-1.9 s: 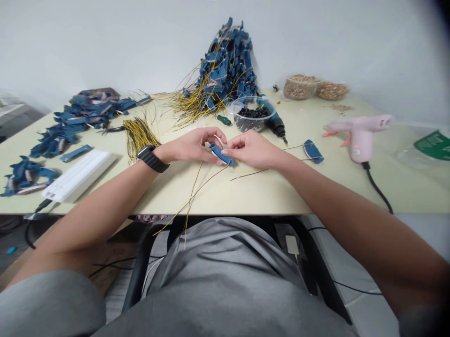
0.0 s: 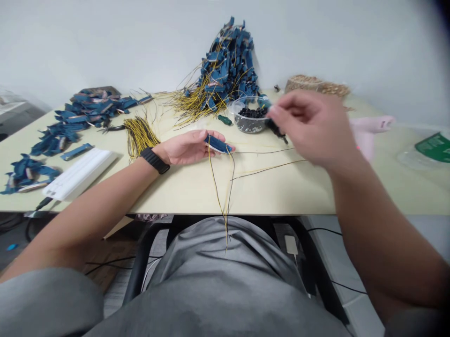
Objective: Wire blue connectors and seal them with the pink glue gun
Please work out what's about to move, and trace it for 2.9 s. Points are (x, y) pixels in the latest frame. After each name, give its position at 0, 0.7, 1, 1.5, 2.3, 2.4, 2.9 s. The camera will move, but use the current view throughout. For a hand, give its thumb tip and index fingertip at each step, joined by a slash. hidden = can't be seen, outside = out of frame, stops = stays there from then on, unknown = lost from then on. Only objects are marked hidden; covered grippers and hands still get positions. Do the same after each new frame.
pink glue gun: (364, 131) (364, 131) (364, 131) (364, 131) (364, 129) (361, 128) (312, 81)
left hand: (213, 132)/(225, 142) (212, 132)/(228, 141) (213, 126)/(227, 139) (213, 120)/(224, 142) (212, 119)/(226, 140) (211, 118)/(225, 140) (207, 114)/(222, 138)
right hand: (262, 115)/(273, 125) (217, 146)/(225, 144) (214, 143)/(225, 141) (222, 140)/(226, 138) (344, 154)/(358, 154) (343, 153)/(351, 151) (285, 115)/(280, 117)

